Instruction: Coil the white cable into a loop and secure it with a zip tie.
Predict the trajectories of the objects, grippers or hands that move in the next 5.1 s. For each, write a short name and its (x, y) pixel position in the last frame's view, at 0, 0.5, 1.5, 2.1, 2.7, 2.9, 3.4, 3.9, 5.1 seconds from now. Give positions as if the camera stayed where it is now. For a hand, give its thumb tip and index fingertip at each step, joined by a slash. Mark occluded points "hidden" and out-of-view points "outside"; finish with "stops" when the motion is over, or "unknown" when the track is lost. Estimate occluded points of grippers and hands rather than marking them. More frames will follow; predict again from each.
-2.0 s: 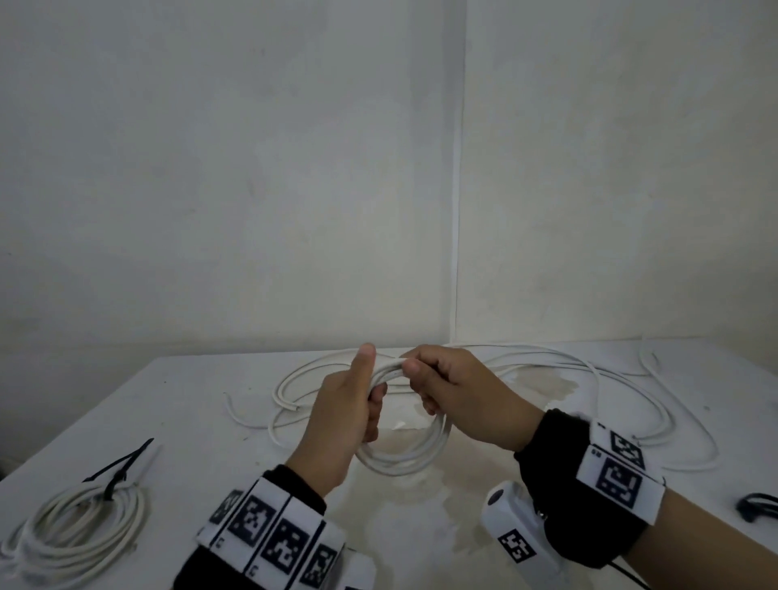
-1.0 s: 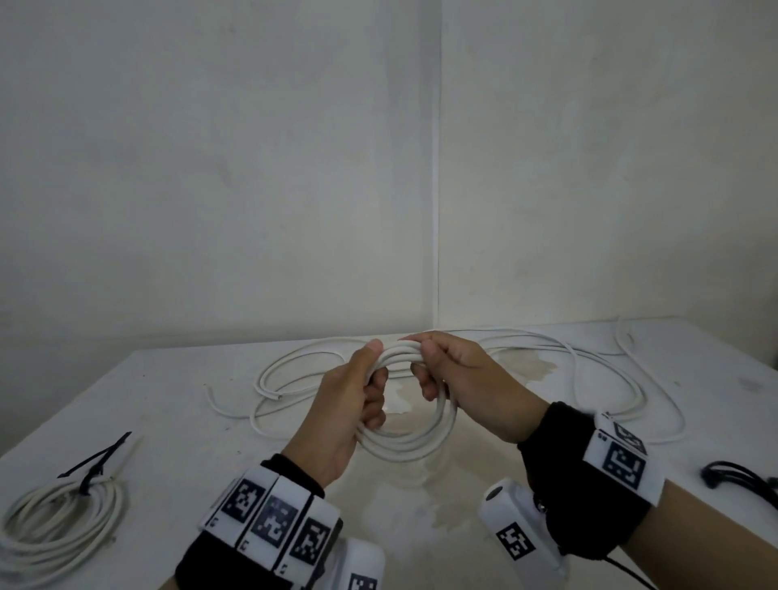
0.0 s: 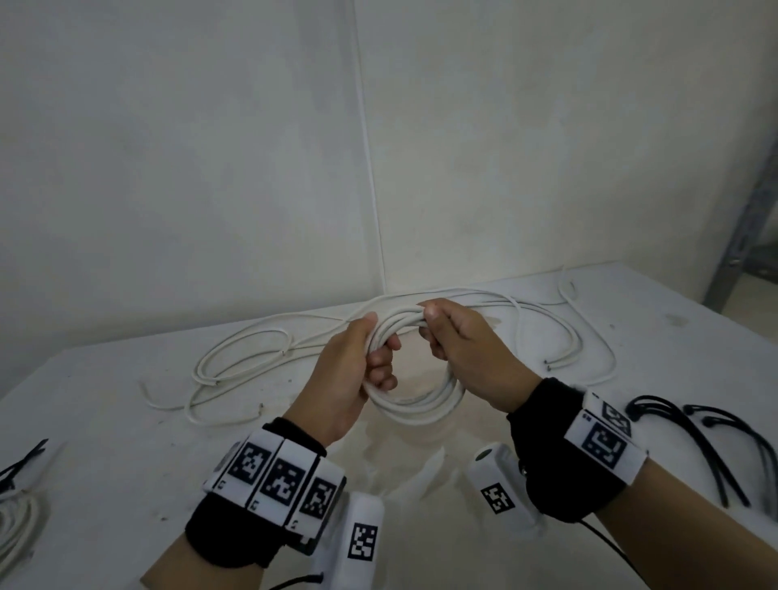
coiled white cable: (413, 366) (474, 366) (539, 384) (527, 377) (390, 372) (373, 382) (373, 381) (376, 396) (361, 408)
black zip tie: hidden hidden hidden (679, 365) (418, 384) (388, 376) (361, 364) (360, 342) (353, 362)
left hand: (372, 311)/(398, 344) (442, 309)/(456, 345) (506, 332)/(518, 362) (493, 329)/(506, 357) (352, 334)/(350, 354) (336, 341)/(338, 355) (337, 336)/(350, 348) (336, 323)/(355, 359) (332, 331)/(346, 368)
right hand: (422, 303)/(418, 332) (485, 301)/(474, 330) (684, 425)/(710, 429) (688, 374)/(703, 390) (421, 389)/(426, 390) (391, 379)/(410, 372) (384, 379)/(365, 378) (369, 354)/(366, 368) (349, 358)/(364, 385)

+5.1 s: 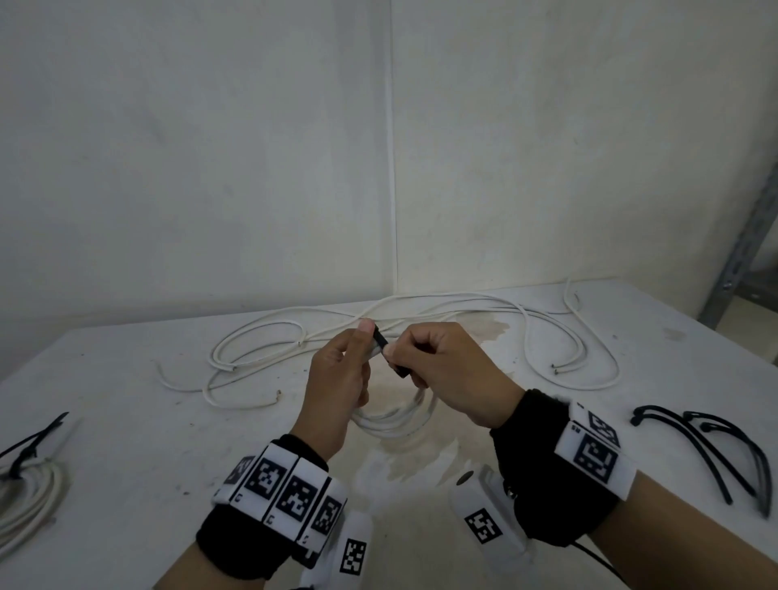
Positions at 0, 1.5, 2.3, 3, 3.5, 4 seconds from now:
coiled white cable: (393, 392) (393, 410) (421, 416) (420, 415) (383, 380) (387, 360)
black zip tie: (388, 348) (397, 351) (429, 324) (431, 320) (352, 290) (375, 275)
left hand: (367, 319)/(380, 353) (393, 335)/(406, 351) (421, 346)/(431, 359) (424, 349)/(427, 363) (355, 312)/(350, 338) (335, 322)/(373, 342)
right hand: (384, 344)/(400, 369) (393, 321)/(396, 343) (421, 291)/(428, 302) (424, 281)/(432, 297) (415, 306)/(387, 355) (423, 300)/(420, 330)

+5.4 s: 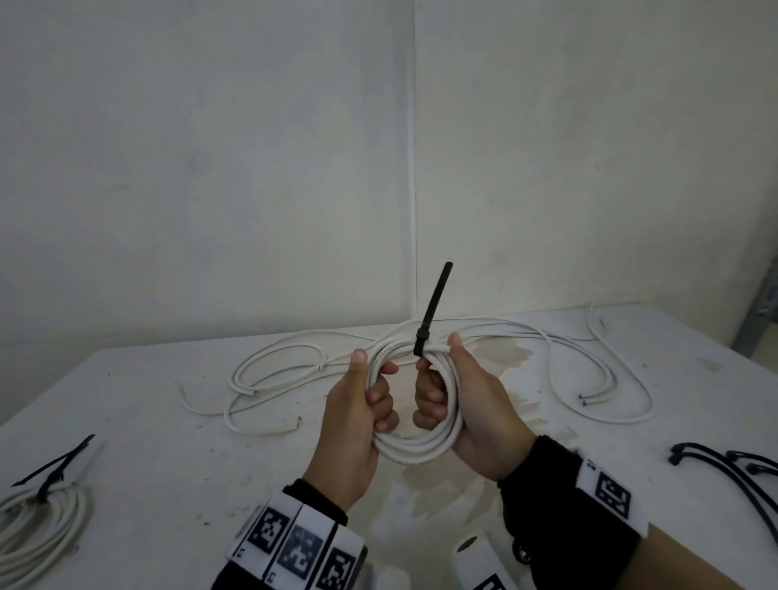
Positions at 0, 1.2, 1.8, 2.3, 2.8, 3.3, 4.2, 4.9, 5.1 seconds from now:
coiled white cable: (415, 403) (217, 465) (56, 536) (71, 537) (36, 532) stops
black zip tie: (432, 310) (249, 384) (100, 465) (115, 474) stops
long white cable: (462, 319) (462, 319) (462, 319) (462, 319) (462, 319) (462, 319) (421, 340) stops
left hand: (358, 348)/(396, 369) (165, 432)/(190, 422) (13, 491)/(27, 514) (17, 493)/(32, 500) (171, 392)/(171, 388) (237, 378)/(228, 382) (237, 342)/(244, 351) (224, 378)/(235, 365) (267, 390)/(272, 377)
right hand: (448, 330)/(419, 370) (246, 406)/(225, 402) (230, 409)/(232, 416) (268, 397)/(268, 404) (325, 373)/(332, 367) (362, 348)/(370, 338) (374, 358)/(379, 345) (360, 357)/(347, 343) (364, 365)/(349, 347)

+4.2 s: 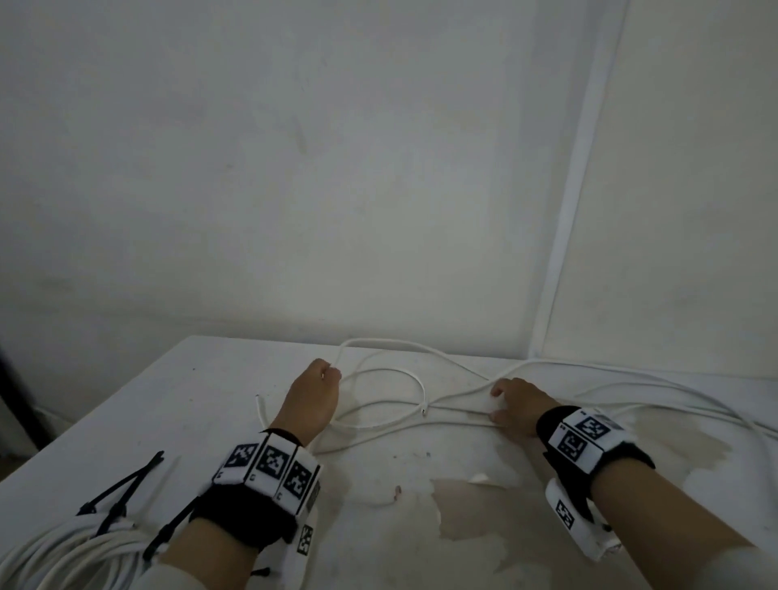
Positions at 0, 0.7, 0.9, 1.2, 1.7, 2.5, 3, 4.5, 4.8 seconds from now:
long white cable: (517, 367) (520, 367) (518, 367) (495, 377) (466, 309) (481, 239) (473, 410) (488, 520) (494, 498)
left hand: (332, 366)/(338, 378) (311, 408)/(323, 389) (358, 430)/(363, 410) (349, 426)/(356, 415) (356, 338)/(350, 366) (299, 325)/(325, 350) (435, 377)/(453, 379) (504, 454)/(509, 480) (489, 473)/(493, 508)
right hand: (490, 408)/(493, 388) (473, 404)/(455, 380) (476, 414)/(455, 384) (468, 386)/(461, 391) (579, 293)/(572, 307) (693, 376)/(652, 351) (598, 537)/(575, 522) (515, 457)/(523, 509) (529, 445)/(550, 505)

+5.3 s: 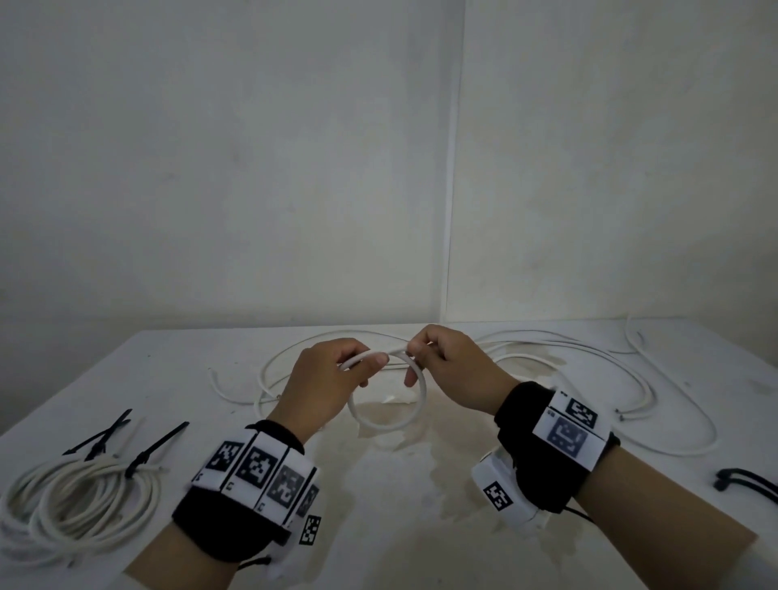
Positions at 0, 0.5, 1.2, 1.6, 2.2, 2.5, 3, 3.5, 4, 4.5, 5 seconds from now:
long white cable: (388, 391) (404, 385) (404, 381) (390, 381) (411, 380) (413, 372) (399, 363) (329, 348) (334, 334) (376, 346) (395, 392)
left hand: (384, 350)/(376, 370) (378, 348)/(386, 355) (397, 369)/(372, 356) (374, 357)/(367, 366) (368, 349)/(395, 383) (376, 345)/(395, 371) (363, 326)/(380, 352) (299, 316)/(314, 339) (306, 302)/(324, 326) (364, 328)/(372, 355) (379, 351)/(389, 386)
right hand: (406, 339)/(409, 359) (411, 338)/(410, 361) (419, 333)/(422, 356) (406, 345)/(418, 364) (431, 340)/(438, 358) (431, 332)/(437, 348) (430, 331)/(440, 349) (469, 331)/(468, 337) (401, 375)/(405, 385) (360, 378)/(370, 372) (380, 362)/(407, 351)

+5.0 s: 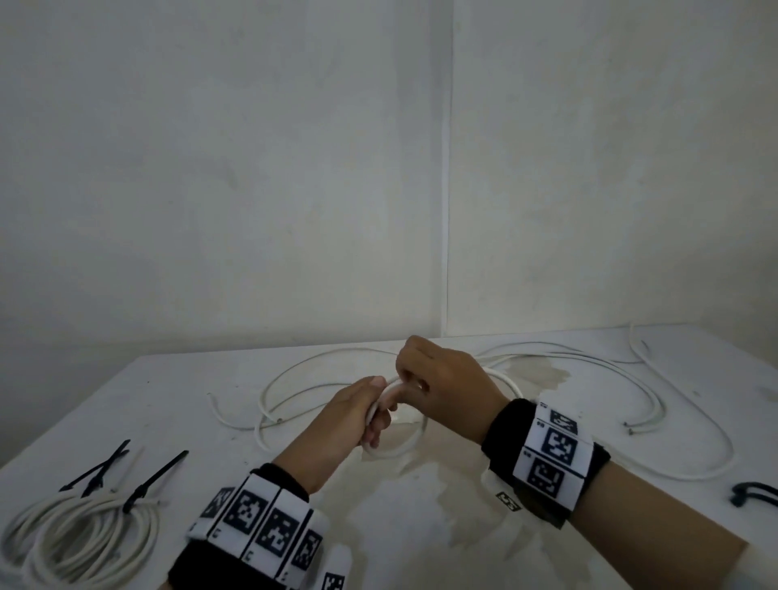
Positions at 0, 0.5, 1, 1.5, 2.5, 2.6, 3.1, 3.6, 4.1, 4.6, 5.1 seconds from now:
long white cable: (396, 417) (393, 401) (409, 391) (413, 368) (424, 359) (425, 358) (423, 355) (361, 337) (350, 333) (416, 344) (429, 394)
left hand: (379, 374)/(391, 411) (362, 357)/(373, 391) (384, 341)/(389, 383) (389, 327)/(394, 362) (394, 334)/(417, 355) (395, 333)/(415, 354) (396, 324)/(409, 349) (326, 310)/(341, 332) (316, 308)/(336, 328) (399, 329)/(411, 354) (419, 352)/(426, 381)
right hand: (381, 387)/(407, 374) (403, 348)/(400, 378) (413, 353)/(405, 362) (429, 340)/(420, 346) (442, 330)/(432, 334) (442, 328)/(432, 331) (438, 327)/(430, 330) (460, 329)/(448, 325) (439, 355)/(443, 363) (400, 373)/(404, 377) (448, 335)/(447, 339)

